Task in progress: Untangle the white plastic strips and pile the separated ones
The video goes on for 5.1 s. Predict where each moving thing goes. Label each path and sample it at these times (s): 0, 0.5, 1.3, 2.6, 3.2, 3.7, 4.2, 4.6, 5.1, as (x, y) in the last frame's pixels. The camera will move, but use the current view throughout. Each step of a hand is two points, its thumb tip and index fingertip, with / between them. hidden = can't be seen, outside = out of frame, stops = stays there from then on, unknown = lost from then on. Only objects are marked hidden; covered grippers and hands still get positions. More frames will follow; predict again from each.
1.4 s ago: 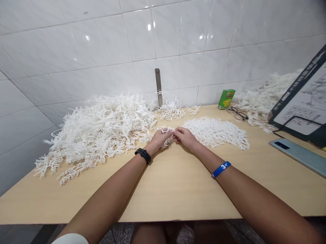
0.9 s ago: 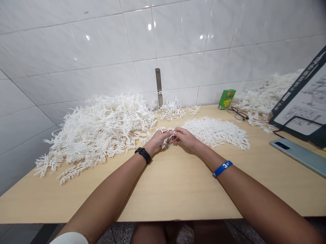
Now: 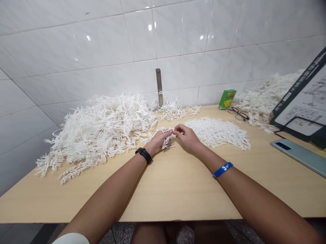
tangled sprig of white plastic strips: (168, 138) (165, 137) (169, 137) (168, 135) (167, 133) stops
right hand: (173, 132)/(175, 134) (178, 127)/(180, 131) (174, 134)/(176, 136) (173, 132)/(174, 135) (174, 132)/(174, 134) (174, 132)/(173, 133) (182, 127)/(179, 126) (172, 134)/(171, 135) (176, 132)/(174, 132)

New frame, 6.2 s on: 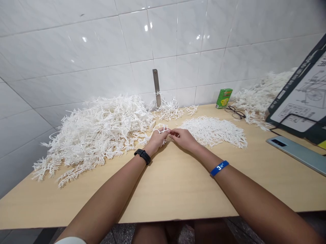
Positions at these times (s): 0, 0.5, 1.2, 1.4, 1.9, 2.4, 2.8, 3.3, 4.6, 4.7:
tangled sprig of white plastic strips: (164, 132) (164, 132) (164, 132) (164, 132) (165, 132) (165, 130) (168, 133) (170, 124) (165, 134) (166, 135)
left hand: (173, 130)/(170, 133) (173, 131)/(171, 133) (172, 132)/(169, 135) (173, 132)/(170, 135) (174, 133)/(172, 133) (175, 134)/(174, 131) (173, 130)/(176, 134) (156, 120)/(163, 123) (167, 127)/(169, 129) (168, 127)/(170, 130)
right hand: (171, 136)/(169, 137) (174, 132)/(172, 136) (173, 134)/(176, 139) (173, 135)/(176, 139) (174, 135)/(179, 139) (183, 125)/(180, 122) (175, 129)/(175, 130) (184, 119)/(187, 122) (172, 128)/(171, 124) (170, 131)/(168, 129)

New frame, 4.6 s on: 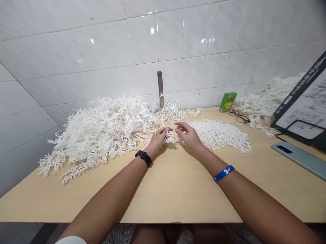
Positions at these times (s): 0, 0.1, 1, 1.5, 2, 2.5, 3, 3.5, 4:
left hand: (169, 128)/(172, 131) (171, 129)/(173, 132) (173, 131)/(175, 137) (171, 128)/(170, 137) (176, 136)/(175, 137) stops
right hand: (175, 130)/(174, 126) (173, 133)/(171, 130) (170, 140)/(169, 140) (172, 137)/(173, 139) (174, 135)/(173, 130) (176, 135)/(169, 135) (176, 136)/(173, 137) (176, 135)/(175, 138) (178, 134)/(177, 137)

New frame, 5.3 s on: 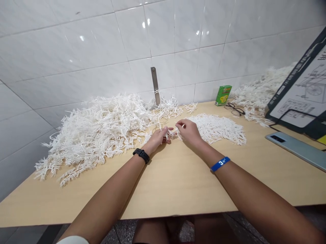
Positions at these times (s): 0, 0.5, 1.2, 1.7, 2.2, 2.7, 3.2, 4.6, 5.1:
left hand: (169, 126)/(173, 130) (172, 129)/(174, 139) (173, 133)/(170, 133) (173, 134)/(171, 135) (172, 132)/(170, 134) (172, 129)/(172, 129) (170, 127)/(172, 133) (171, 133)/(168, 133) (170, 134)/(167, 133)
right hand: (177, 125)/(176, 127) (172, 132)/(170, 134) (175, 132)/(174, 133) (175, 132)/(174, 133) (175, 131)/(174, 133) (181, 126)/(179, 127) (172, 129)/(169, 130) (171, 132)/(171, 134) (172, 134)/(169, 135)

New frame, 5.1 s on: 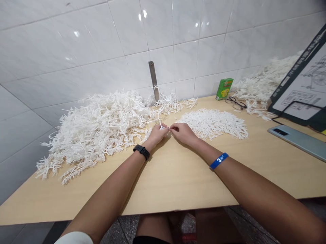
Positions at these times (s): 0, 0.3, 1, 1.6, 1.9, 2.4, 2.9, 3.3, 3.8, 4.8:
left hand: (169, 130)/(167, 130) (170, 129)/(167, 129) (171, 125)/(170, 127) (170, 124)/(172, 131) (172, 128)/(173, 127) (172, 130)/(173, 129) (172, 129)/(172, 131) (173, 129)/(170, 130) (172, 131)/(169, 131) (169, 124)/(173, 125)
right hand: (171, 130)/(169, 132) (171, 130)/(169, 132) (177, 125)/(176, 127) (172, 127)/(169, 130) (172, 128)/(172, 130) (174, 128)/(173, 130) (174, 127)/(173, 129) (174, 127)/(173, 129) (173, 128)/(173, 131) (184, 121)/(180, 120)

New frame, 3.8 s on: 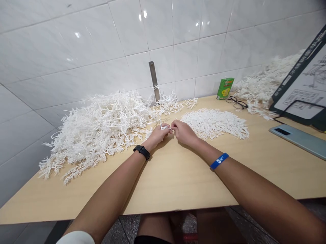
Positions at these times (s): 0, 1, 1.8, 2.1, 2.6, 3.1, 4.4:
left hand: (172, 131)/(170, 131) (170, 124)/(173, 125) (170, 124)/(169, 128) stops
right hand: (174, 128)/(173, 131) (184, 121)/(180, 120) (173, 126)/(172, 128) (174, 126)/(173, 128) (171, 126)/(169, 127) (173, 125)/(170, 127) (171, 128)/(169, 129)

